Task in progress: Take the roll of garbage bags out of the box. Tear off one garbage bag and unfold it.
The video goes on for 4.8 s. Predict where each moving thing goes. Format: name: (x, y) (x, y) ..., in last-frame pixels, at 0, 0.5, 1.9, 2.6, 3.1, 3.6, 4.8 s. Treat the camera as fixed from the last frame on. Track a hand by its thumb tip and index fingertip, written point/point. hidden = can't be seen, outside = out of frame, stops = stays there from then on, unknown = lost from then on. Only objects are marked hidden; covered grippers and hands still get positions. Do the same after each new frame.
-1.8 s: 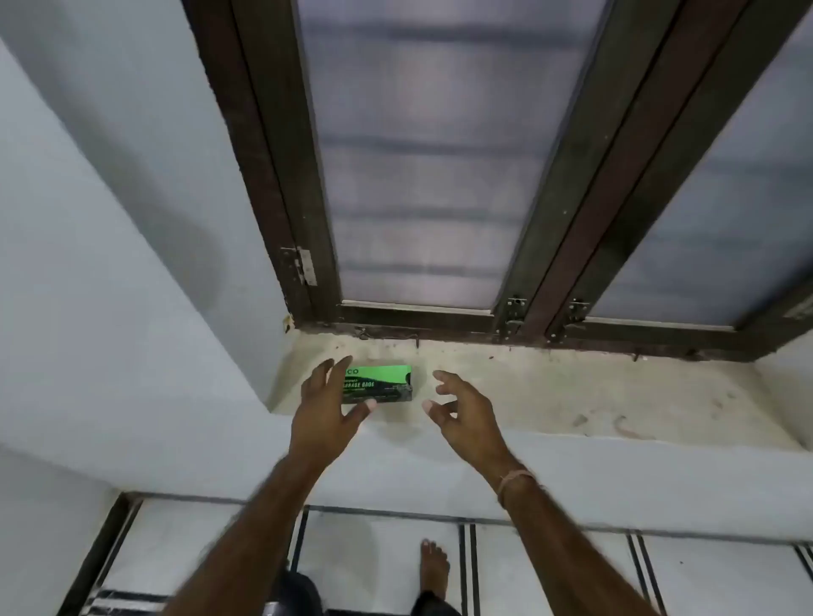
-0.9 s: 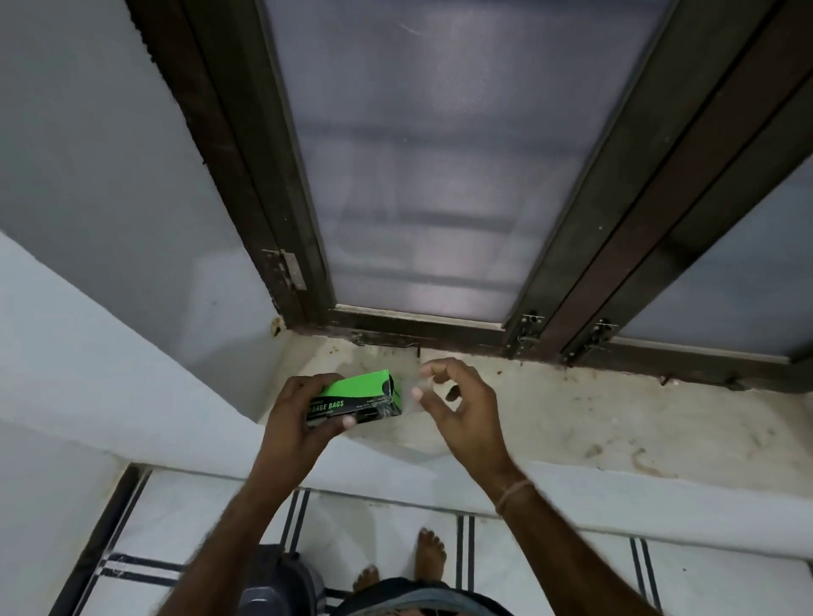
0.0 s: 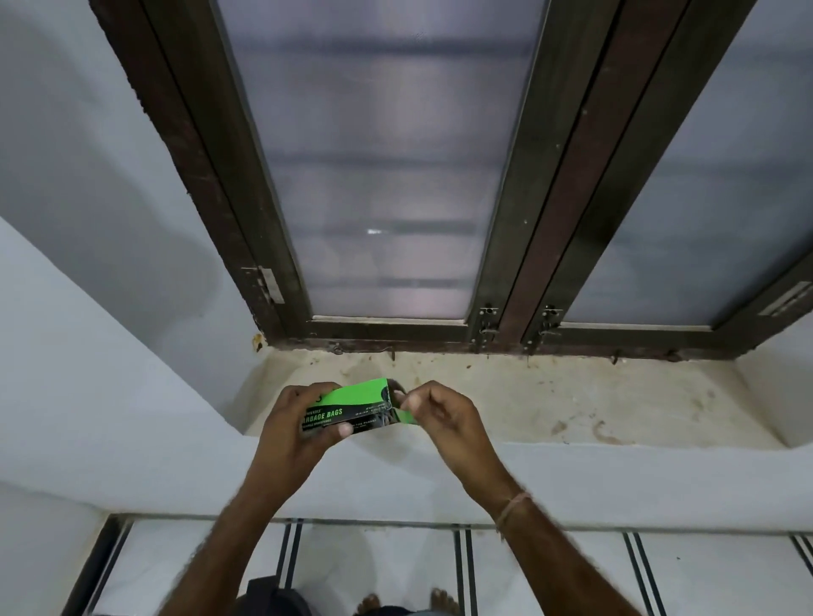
green and black garbage bag box: (348, 408) (377, 407) (365, 395) (360, 389) stops
roll of black garbage bags: hidden hidden (443, 382) (430, 384) (424, 444) (431, 456) (406, 457)
left hand: (350, 428)/(344, 389) (381, 425)/(376, 384) (365, 413)/(354, 381) (411, 375)/(410, 371) (409, 394)/(419, 398) (423, 403)/(445, 415) (420, 406)/(423, 410)
right hand: (407, 400)/(408, 411) (420, 407)/(427, 400) (460, 370)/(459, 365) (447, 390)/(449, 383) (419, 414)/(422, 416) (460, 398)/(453, 394) (468, 375)/(448, 391)

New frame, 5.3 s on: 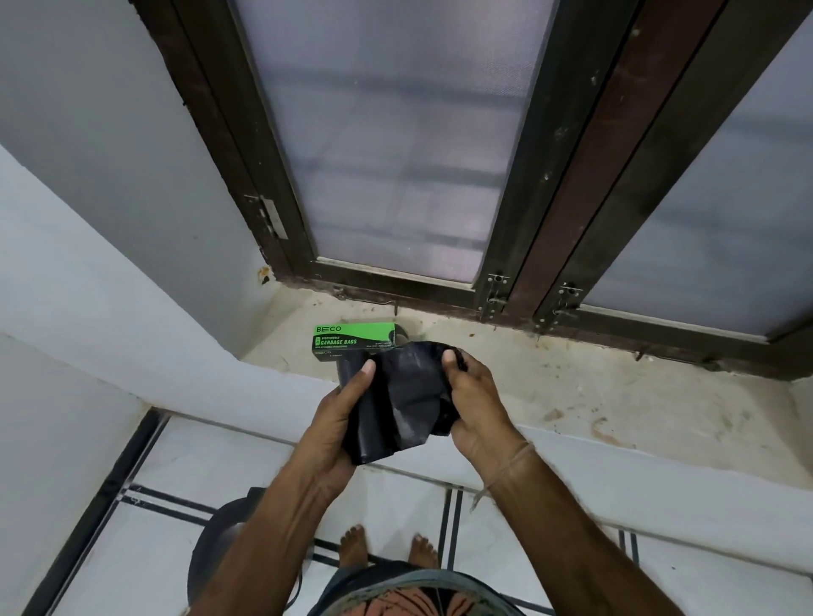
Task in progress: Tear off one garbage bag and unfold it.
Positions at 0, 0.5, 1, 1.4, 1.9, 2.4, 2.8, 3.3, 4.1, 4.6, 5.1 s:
roll of black garbage bags: (365, 408) (336, 393) (301, 394) (283, 407) (255, 414) (255, 419) (268, 424) (274, 423) (266, 426) (269, 420) (273, 406)
single black garbage bag: (420, 391) (395, 374) (361, 391) (340, 408) (332, 403) (332, 425) (323, 439) (328, 443) (305, 442) (328, 430) (340, 436)
left hand: (379, 363)/(393, 369) (343, 351)/(366, 357) (312, 345)/(342, 355) (299, 361)/(326, 370) (266, 367)/(294, 377) (260, 373)/(296, 389) (274, 377)/(309, 382) (272, 375)/(312, 391) (267, 376)/(301, 395) (265, 371)/(292, 392) (278, 362)/(299, 376)
right hand: (442, 351)/(421, 354) (409, 338)/(393, 349) (358, 345)/(349, 356) (338, 354)/(327, 369) (350, 366)/(334, 379) (321, 376)/(318, 392) (299, 381)/(304, 403) (311, 388)/(300, 403) (316, 382)/(289, 399) (341, 370)/(323, 388) (358, 372)/(345, 389)

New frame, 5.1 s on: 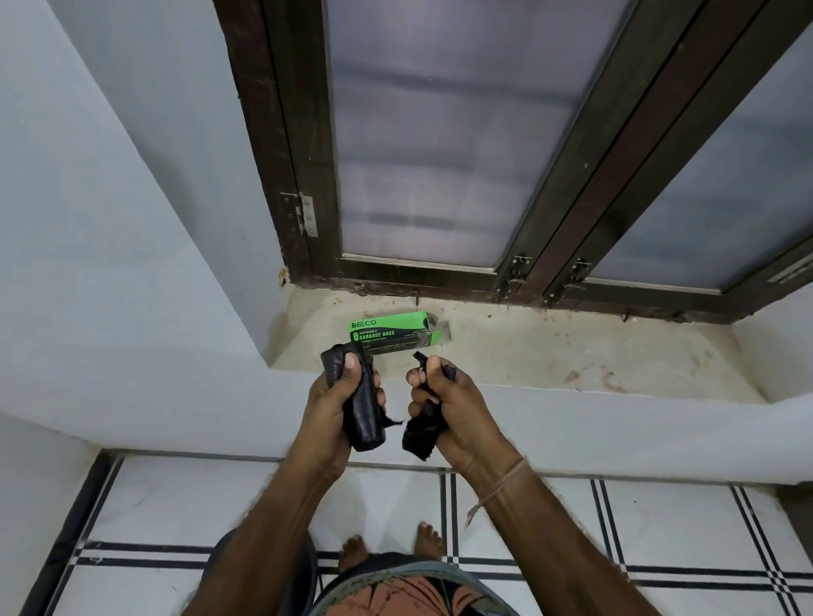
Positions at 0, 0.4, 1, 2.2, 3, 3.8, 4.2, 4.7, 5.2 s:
green and black garbage bag box: (390, 333) (390, 333) (390, 333) (392, 325) (406, 328) (425, 337) stops
roll of black garbage bags: (356, 399) (367, 385) (429, 336) (472, 308) (461, 312) hidden hidden hidden hidden
single black garbage bag: (426, 417) (441, 425) (476, 395) (523, 339) (499, 350) (502, 350) (495, 343) (498, 341) (513, 373)
left hand: (358, 354)/(371, 367) (359, 350)/(375, 353) (403, 305)/(410, 314) (417, 340)/(399, 309) (431, 343)/(409, 313) (452, 350)/(424, 322) (450, 352)/(422, 322) (455, 349)/(427, 321) (446, 347)/(418, 318)
right hand: (428, 355)/(424, 372) (397, 370)/(396, 368) (446, 331)/(435, 328) (488, 297)/(480, 287) (478, 303)/(469, 297) (472, 325)/(472, 301) (471, 331)/(468, 308) (474, 327)/(470, 317) (490, 318)/(478, 329)

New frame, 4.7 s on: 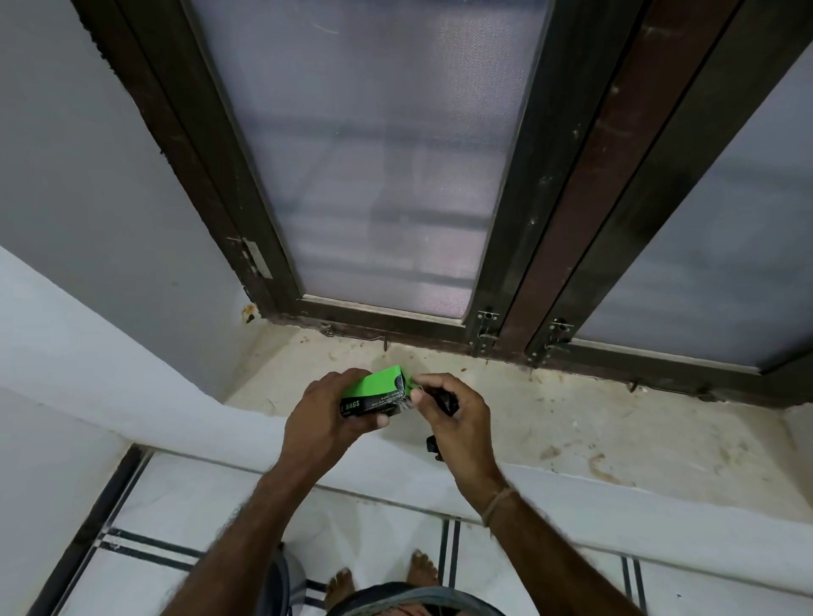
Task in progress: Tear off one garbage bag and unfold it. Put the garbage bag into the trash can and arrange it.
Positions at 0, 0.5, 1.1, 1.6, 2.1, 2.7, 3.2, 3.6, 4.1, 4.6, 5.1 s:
green and black garbage bag box: (372, 394) (367, 391) (370, 390) (373, 396) (374, 398) (348, 386) (329, 384) stops
single black garbage bag: (442, 409) (460, 447) (449, 405) (461, 419) (447, 430) (417, 429) (393, 443) (298, 505) outside outside outside
left hand: (388, 414)/(371, 376) (377, 412)/(361, 373) (380, 414)/(369, 373) (383, 420)/(376, 377) (384, 421)/(376, 380) (349, 408)/(344, 370) (345, 410)/(330, 392) (300, 462)/(316, 457) (168, 597)/(200, 580) outside outside
right hand: (417, 391)/(415, 378) (440, 380)/(431, 389) (410, 386)/(412, 368) (410, 386)/(410, 388) (412, 387)/(415, 385) (378, 395)/(376, 373) (387, 383)/(370, 398) (315, 431)/(288, 445) (261, 583)/(252, 597) outside outside

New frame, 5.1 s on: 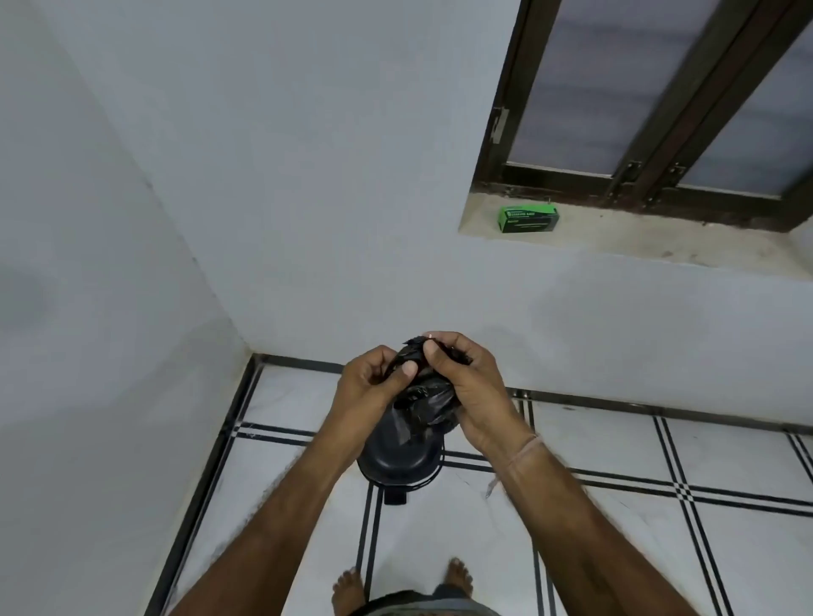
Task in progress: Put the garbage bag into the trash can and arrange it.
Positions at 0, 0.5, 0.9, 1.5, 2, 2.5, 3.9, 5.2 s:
single black garbage bag: (426, 381) (399, 376) (400, 398) (420, 424) (424, 435) (425, 432) (454, 386) (442, 379)
left hand: (415, 363)/(406, 377) (369, 352)/(386, 364) (375, 356)/(368, 358) (410, 356)/(417, 363) (415, 355)/(425, 361) (418, 349)/(424, 360) (427, 347)/(459, 379) (371, 367)/(403, 373)
right hand: (425, 346)/(421, 342) (425, 357)/(422, 363) (421, 357)/(411, 367) (420, 352)/(410, 363) (425, 351)/(413, 361) (424, 350)/(404, 357) (488, 317)/(473, 341) (490, 364)/(479, 361)

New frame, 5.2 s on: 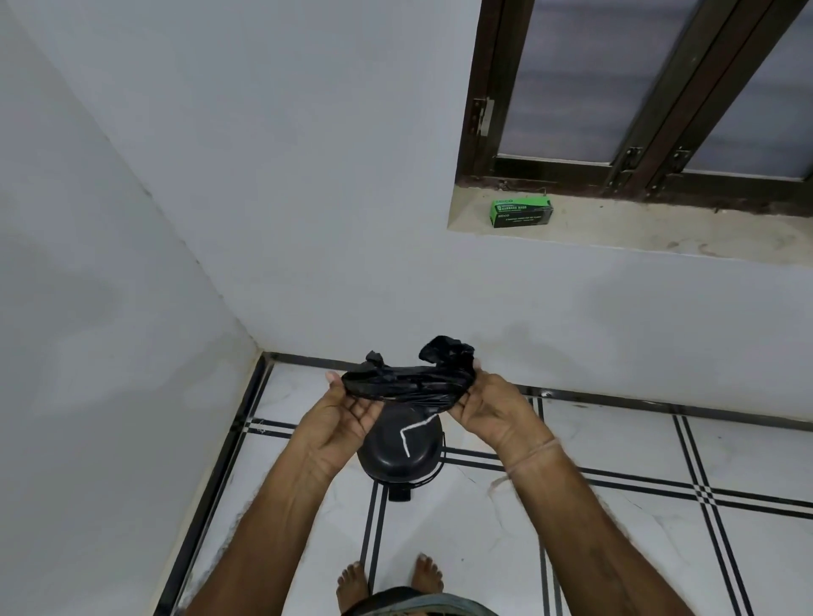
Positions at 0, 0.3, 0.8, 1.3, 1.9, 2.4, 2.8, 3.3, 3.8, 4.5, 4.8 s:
single black garbage bag: (410, 381) (392, 397) (412, 394) (399, 400) (385, 418) (349, 403) (321, 331) (314, 400) (310, 375) (350, 376) (374, 410)
left hand: (338, 369)/(369, 375) (328, 373)/(354, 376) (341, 383)/(355, 387) (304, 377)/(330, 381) (321, 403)/(338, 394) (278, 383)/(294, 369) (262, 324)/(289, 321) (254, 365)/(278, 362) (265, 365)/(276, 351) (304, 373)/(306, 352) (343, 404)/(344, 388)
right hand: (463, 365)/(449, 362) (426, 372)/(421, 376) (490, 350)/(474, 343) (466, 378)/(452, 371) (450, 371)/(431, 392) (417, 360)/(389, 384) (366, 321)/(372, 305) (354, 352)/(355, 362) (369, 337)/(342, 351) (399, 337)/(388, 343) (415, 381)/(398, 388)

